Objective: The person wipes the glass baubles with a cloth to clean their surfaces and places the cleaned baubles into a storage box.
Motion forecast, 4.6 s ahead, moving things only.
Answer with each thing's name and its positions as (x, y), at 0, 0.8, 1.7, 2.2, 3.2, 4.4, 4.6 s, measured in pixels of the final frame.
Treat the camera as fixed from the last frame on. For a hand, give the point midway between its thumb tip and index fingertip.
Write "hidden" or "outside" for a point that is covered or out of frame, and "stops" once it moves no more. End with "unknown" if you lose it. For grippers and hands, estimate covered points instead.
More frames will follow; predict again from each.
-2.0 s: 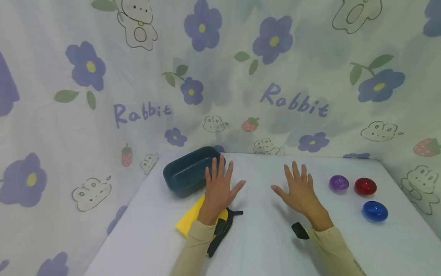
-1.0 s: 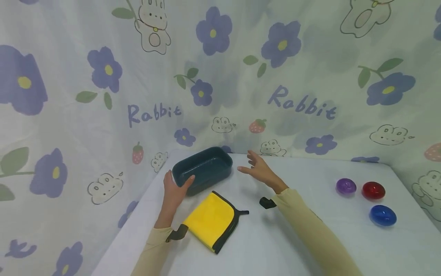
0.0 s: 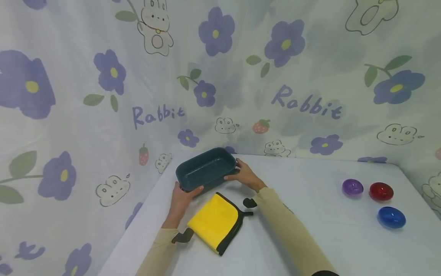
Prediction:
dark teal storage box: (207, 169) (216, 169) (231, 168) (246, 170) (264, 177) stops
left hand: (184, 183) (192, 181) (205, 180) (219, 179) (235, 186) (233, 186) (226, 182)
right hand: (224, 168) (229, 169) (244, 170) (261, 173) (279, 184) (279, 189) (279, 189)

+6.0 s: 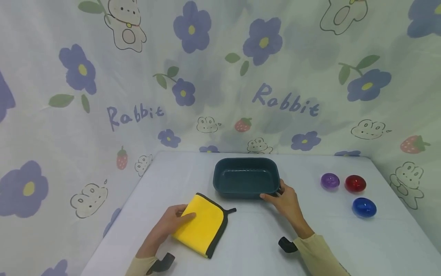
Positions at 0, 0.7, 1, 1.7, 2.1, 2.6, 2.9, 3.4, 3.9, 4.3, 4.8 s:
yellow cloth with dark trim: (202, 225) (203, 228) (204, 229) (207, 229) (207, 230) (208, 230) (208, 231) (210, 232) (209, 233) (210, 227) (217, 210)
blue glass bauble: (364, 207) (364, 207) (364, 207) (364, 207) (364, 207) (364, 207) (364, 207) (364, 207) (357, 209) (339, 201) (313, 193)
left hand: (184, 213) (185, 217) (187, 216) (190, 215) (191, 217) (191, 217) (192, 218) (193, 219) (193, 218) (197, 213) (205, 196)
right hand: (260, 188) (261, 188) (261, 188) (278, 183) (312, 180) (360, 190) (366, 199) (362, 206) (355, 209) (335, 202) (309, 194)

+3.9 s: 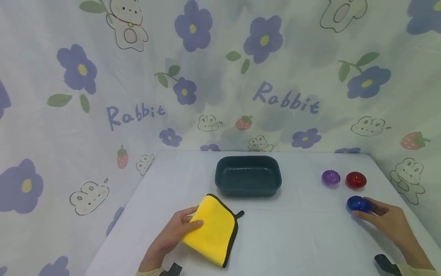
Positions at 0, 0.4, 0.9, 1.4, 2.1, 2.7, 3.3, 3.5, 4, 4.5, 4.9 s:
yellow cloth with dark trim: (212, 230) (213, 224) (220, 206) (223, 189) (242, 179) (248, 177) (242, 184) (243, 187) (243, 191) (244, 189) (243, 183)
blue glass bauble: (358, 205) (340, 197) (314, 190) (283, 181) (259, 179) (253, 186) (251, 183) (253, 180) (257, 176) (258, 179) (252, 187)
left hand: (196, 216) (200, 210) (207, 194) (208, 177) (235, 175) (240, 182) (235, 179) (235, 181) (236, 187) (236, 184) (237, 180)
right hand: (356, 206) (336, 199) (311, 191) (278, 181) (254, 180) (246, 190) (247, 184) (247, 181) (250, 180) (250, 180) (244, 187)

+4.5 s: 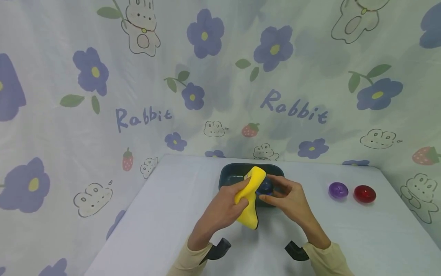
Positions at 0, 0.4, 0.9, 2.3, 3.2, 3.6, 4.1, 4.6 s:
blue glass bauble: (265, 186) (259, 195) (256, 195) (263, 187) (254, 196) (257, 188) (261, 185) (258, 191)
left hand: (241, 190) (243, 187) (238, 187) (239, 188) (238, 185) (238, 185) (239, 183) (238, 179)
right hand: (256, 188) (250, 194) (248, 196) (256, 190) (247, 196) (251, 191) (255, 187) (249, 192)

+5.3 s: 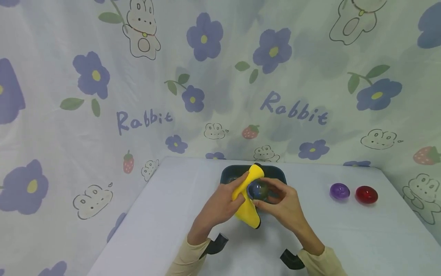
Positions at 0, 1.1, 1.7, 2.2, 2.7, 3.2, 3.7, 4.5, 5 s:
yellow cloth with dark trim: (245, 196) (248, 191) (248, 195) (250, 197) (251, 195) (249, 194) (247, 198) (252, 203) (251, 199)
blue glass bauble: (257, 191) (258, 194) (257, 190) (262, 185) (264, 185) (259, 194) (258, 195) (265, 185) (264, 187)
right hand: (250, 192) (249, 195) (251, 192) (256, 188) (258, 186) (251, 196) (250, 197) (258, 187) (256, 190)

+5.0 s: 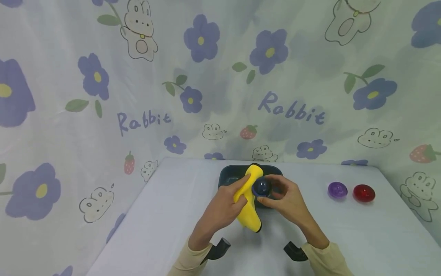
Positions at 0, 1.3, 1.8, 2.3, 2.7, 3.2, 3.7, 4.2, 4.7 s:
blue glass bauble: (261, 187) (263, 183) (264, 184) (259, 191) (256, 195) (260, 187) (265, 184) (261, 191) (254, 194)
right hand: (254, 190) (257, 186) (257, 186) (250, 193) (247, 197) (255, 189) (258, 186) (251, 191) (246, 195)

